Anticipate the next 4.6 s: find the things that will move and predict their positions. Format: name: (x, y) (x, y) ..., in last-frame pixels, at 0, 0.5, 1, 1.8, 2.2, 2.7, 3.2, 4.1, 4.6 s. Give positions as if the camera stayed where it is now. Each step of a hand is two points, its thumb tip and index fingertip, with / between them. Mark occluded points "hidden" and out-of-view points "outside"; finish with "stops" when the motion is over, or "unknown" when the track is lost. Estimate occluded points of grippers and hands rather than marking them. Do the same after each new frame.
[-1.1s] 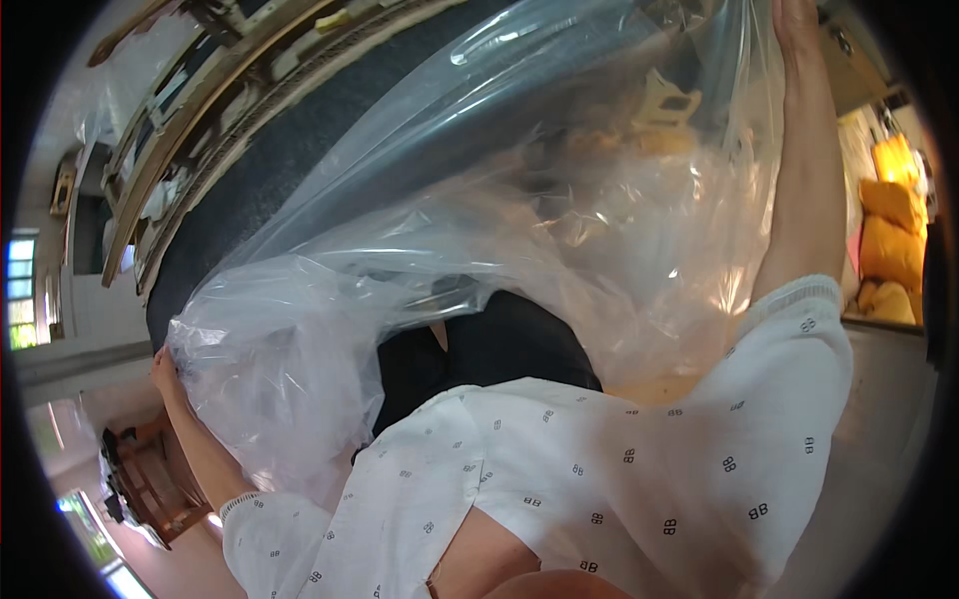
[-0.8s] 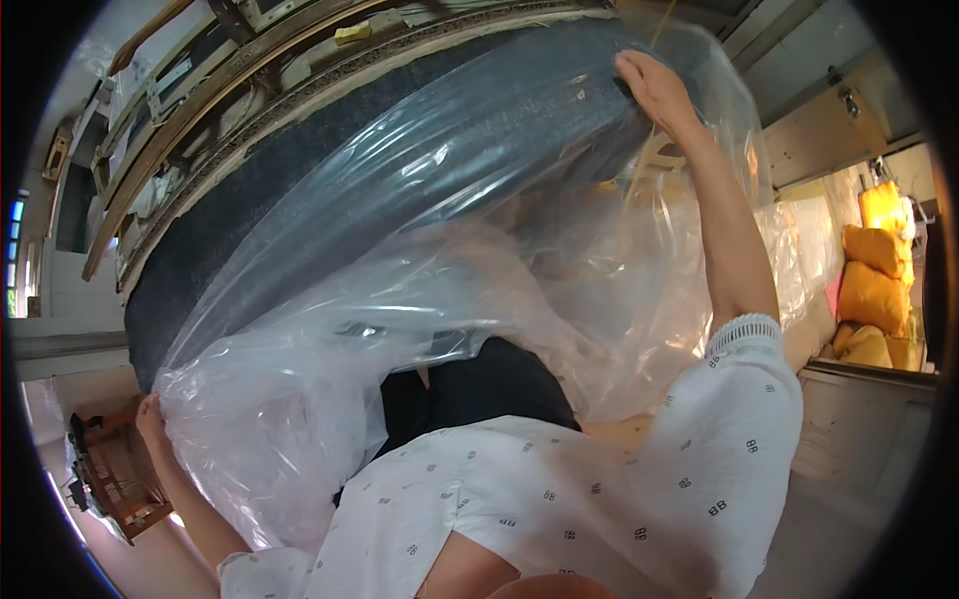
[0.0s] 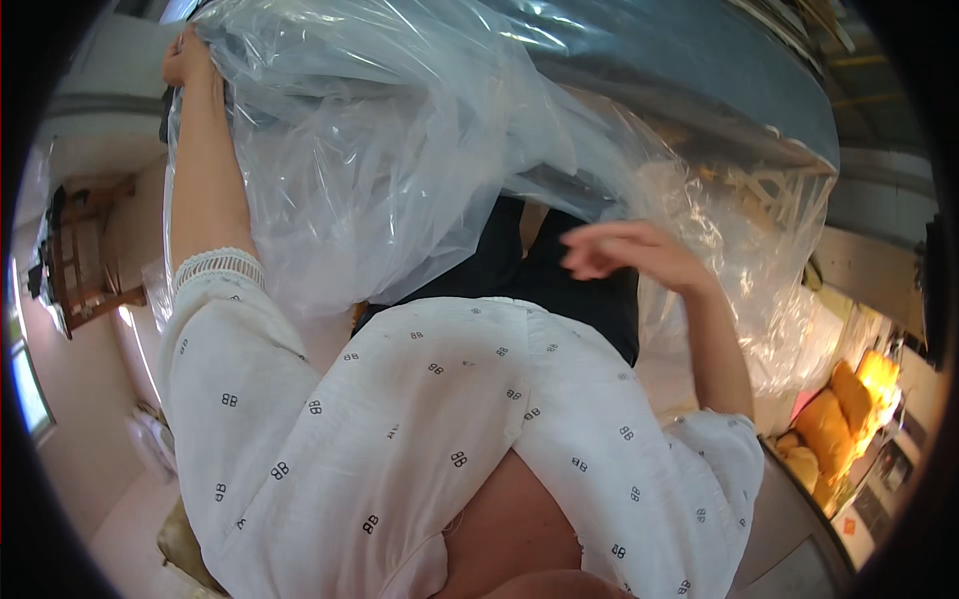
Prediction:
large clear plastic sheet: (465, 142) (557, 154) (545, 164) (556, 156) (533, 142) (540, 166) (508, 105) (530, 73) (536, 72)
left hand: (192, 25)/(188, 34) (241, 9)/(234, 14) (230, 44)/(225, 43) (209, 60)/(213, 52) (115, 135)/(120, 120) (137, 212)/(139, 206) (223, 9)/(222, 9) outside outside

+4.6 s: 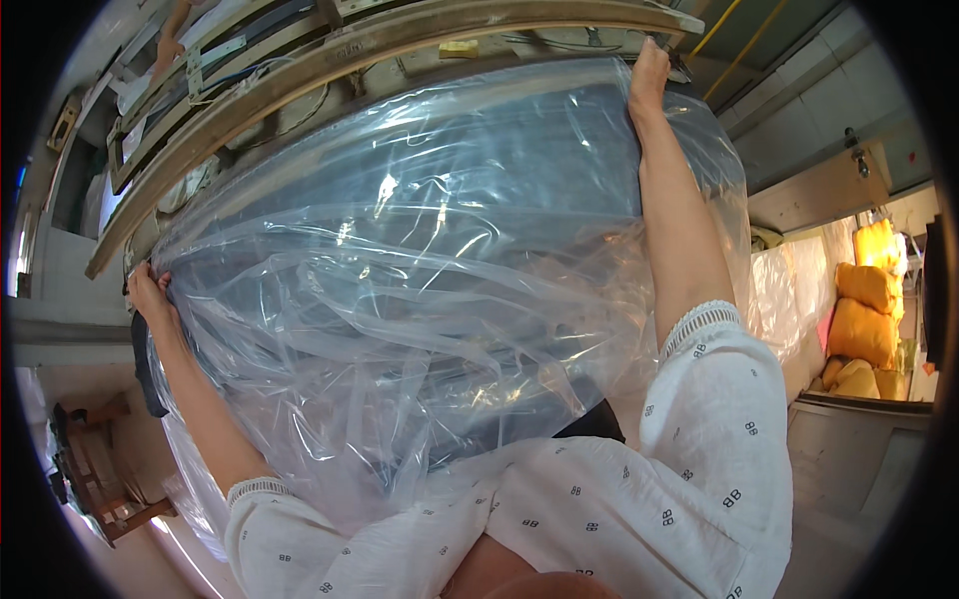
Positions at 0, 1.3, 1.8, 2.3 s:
large clear plastic sheet: (427, 270) (458, 331) (486, 368) (553, 344)
left hand: (142, 261)/(146, 259) (139, 456)/(143, 450) (180, 427)/(165, 412) (598, 189)/(600, 155)
right hand: (644, 41)/(640, 53) (575, 149)/(587, 127) (564, 207)/(562, 201) (601, 244)/(594, 188)

